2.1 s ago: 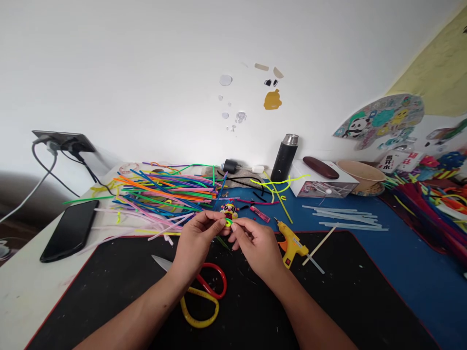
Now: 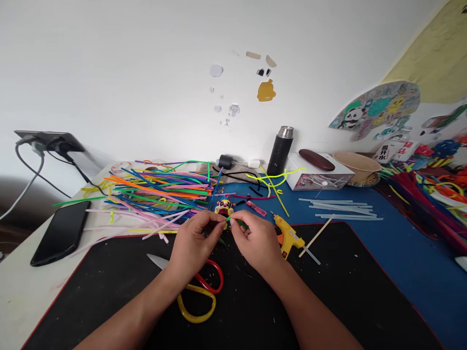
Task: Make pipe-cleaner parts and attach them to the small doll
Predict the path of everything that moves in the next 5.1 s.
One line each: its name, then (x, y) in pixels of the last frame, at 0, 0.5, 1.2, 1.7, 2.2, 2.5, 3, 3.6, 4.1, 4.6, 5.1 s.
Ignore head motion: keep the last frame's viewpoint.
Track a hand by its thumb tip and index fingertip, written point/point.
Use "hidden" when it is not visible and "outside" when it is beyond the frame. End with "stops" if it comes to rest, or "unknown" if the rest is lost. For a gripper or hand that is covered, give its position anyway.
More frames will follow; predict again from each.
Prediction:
small neon yellow pipe-cleaner loop: hidden hidden (220, 216) (220, 215) (215, 212) (215, 213) (216, 215) (216, 216) (219, 217) (222, 221) (238, 245)
short bright green pipe cleaner: (236, 223) (234, 223) (230, 217) (227, 216) (213, 228) (218, 239) (222, 242) (226, 248) (232, 244) stops
yellow hot glue gun: (287, 234) (287, 234) (287, 234) (287, 234) (287, 234) (287, 234) (287, 234) (287, 234) (287, 234) (287, 237) (265, 231)
left hand: (223, 222)/(224, 223) (221, 219)/(221, 222) (223, 213)/(220, 210) (223, 214)/(220, 211) (218, 212)/(218, 207) (217, 213)/(216, 206) (217, 213)/(214, 212) (222, 215)/(217, 212) (222, 216)/(218, 213) (226, 219)/(221, 216) (239, 243)/(236, 234)
right hand: (234, 220)/(228, 221) (232, 220)/(226, 220) (233, 216)/(230, 223) (234, 215)/(232, 221) (233, 223)/(229, 228) (237, 233)/(233, 236) (239, 236)/(236, 240) (240, 236)/(236, 237) (287, 238)/(287, 236) (276, 256)/(274, 250) (258, 257)/(255, 250)

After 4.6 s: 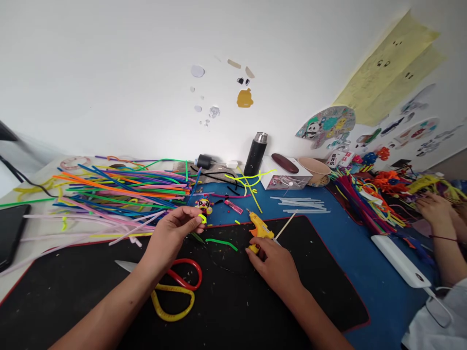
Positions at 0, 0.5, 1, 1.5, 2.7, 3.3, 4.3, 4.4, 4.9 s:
small neon yellow pipe-cleaner loop: (203, 219) (219, 240) (207, 226) (205, 232) (182, 203) (186, 205) (177, 197) (178, 198) (180, 200)
yellow hot glue gun: (260, 230) (243, 226) (204, 213) (205, 204) (218, 173) (218, 195) (215, 204) stops
left hand: (207, 217)/(201, 215) (219, 238)/(217, 231) (207, 223)/(204, 220) (204, 227)/(202, 227) (184, 199)/(182, 196) (187, 202)/(183, 201) (178, 196)/(173, 196) stops
right hand: (251, 248)/(250, 243) (236, 250)/(233, 244) (212, 229)/(206, 231) (208, 229)/(218, 231) (216, 200)/(212, 206) (214, 205)/(204, 205) (209, 208)/(210, 230) (208, 209)/(211, 231) (208, 211)/(217, 237)

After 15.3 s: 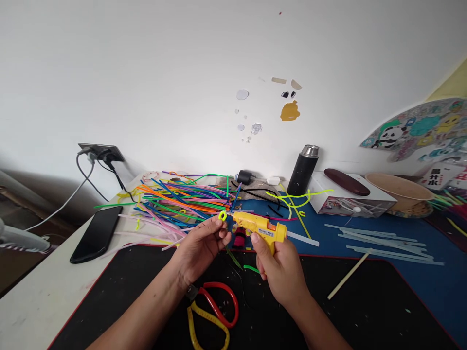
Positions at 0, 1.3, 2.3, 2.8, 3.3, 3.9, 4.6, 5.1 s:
right hand: (253, 233)/(261, 265) (252, 233)/(259, 262) (248, 236)/(252, 262) (250, 236)/(257, 263) (252, 233)/(257, 259) (249, 235)/(257, 264) (246, 238)/(248, 258) (247, 237)/(247, 256)

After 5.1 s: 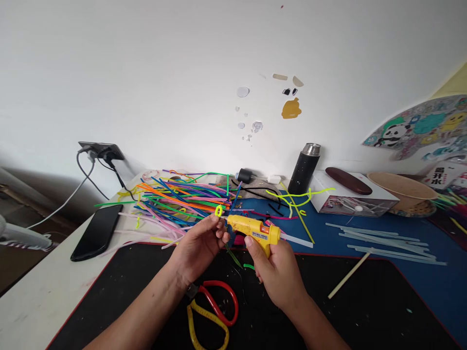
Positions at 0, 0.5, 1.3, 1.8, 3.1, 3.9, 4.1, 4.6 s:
small neon yellow pipe-cleaner loop: (219, 210) (219, 211) (219, 211) (224, 216) (232, 224) (230, 225) (234, 226) (239, 234)
short bright green pipe cleaner: (250, 266) (250, 266) (250, 266) (250, 266) (244, 276) (230, 222) (234, 225) (239, 232)
yellow hot glue gun: (255, 231) (256, 232) (286, 233) (297, 263) stops
left hand: (221, 218)/(216, 223) (221, 218)/(217, 225) (219, 218)/(215, 222) (224, 223)/(221, 224) (232, 231)/(226, 229) (231, 231)/(227, 230) (234, 233)/(230, 232) (240, 237)/(234, 236)
right hand: (246, 235)/(247, 255) (245, 235)/(248, 256) (285, 226)/(273, 241) (300, 247)/(288, 271) (258, 271)/(257, 271) (245, 219)/(248, 225) (248, 223)/(248, 224) (239, 235)/(239, 236)

